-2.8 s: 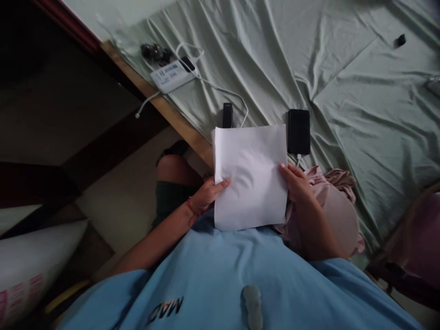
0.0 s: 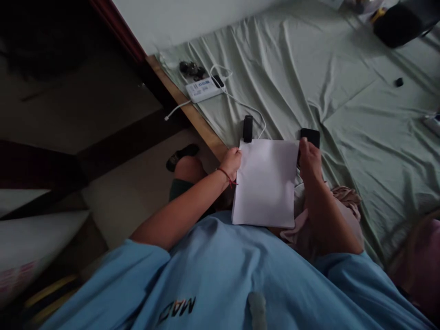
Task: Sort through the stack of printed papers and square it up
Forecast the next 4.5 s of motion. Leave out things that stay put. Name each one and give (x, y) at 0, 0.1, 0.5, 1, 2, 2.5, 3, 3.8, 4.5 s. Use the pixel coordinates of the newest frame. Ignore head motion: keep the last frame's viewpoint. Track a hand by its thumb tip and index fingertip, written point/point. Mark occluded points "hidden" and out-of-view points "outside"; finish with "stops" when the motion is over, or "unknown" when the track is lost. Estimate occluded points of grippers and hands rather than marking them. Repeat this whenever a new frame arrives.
stack of white printed papers: (266, 182) (266, 183) (266, 183) (267, 184) (267, 184) (277, 187) (277, 171) (273, 159) (268, 163)
left hand: (241, 152)/(244, 153) (241, 152)/(244, 153) (241, 153)/(243, 157) (238, 144)/(240, 146) (239, 142)/(252, 139) (254, 159)/(244, 149) (257, 162)/(254, 168) (244, 159)/(241, 168) (241, 159)/(240, 164)
right hand: (302, 138)/(295, 150) (296, 142)/(294, 151) (296, 146)/(292, 148) (295, 146)/(291, 148) (295, 146)/(292, 149) (310, 147)/(305, 150) (319, 138)/(306, 142) (302, 144)/(298, 150) (294, 148)/(294, 151)

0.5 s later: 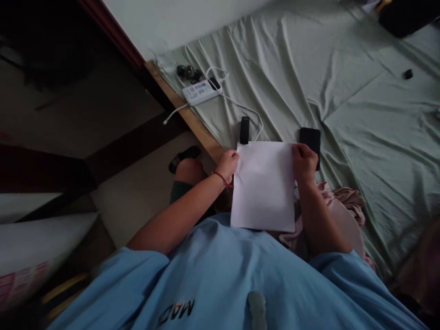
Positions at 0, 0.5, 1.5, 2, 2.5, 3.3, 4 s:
stack of white printed papers: (264, 185) (265, 186) (266, 186) (274, 190) (274, 173) (270, 161) (266, 165)
left hand: (239, 155)/(241, 159) (236, 146)/(238, 147) (236, 144)/(249, 141) (249, 162)/(241, 152) (252, 164)/(252, 170) (241, 161)/(238, 171) (239, 161)/(238, 166)
right hand: (294, 147)/(291, 149) (294, 147)/(290, 149) (294, 147)/(290, 150) (307, 148)/(304, 151) (317, 139)/(305, 143) (299, 145)/(297, 151) (292, 149)/(293, 152)

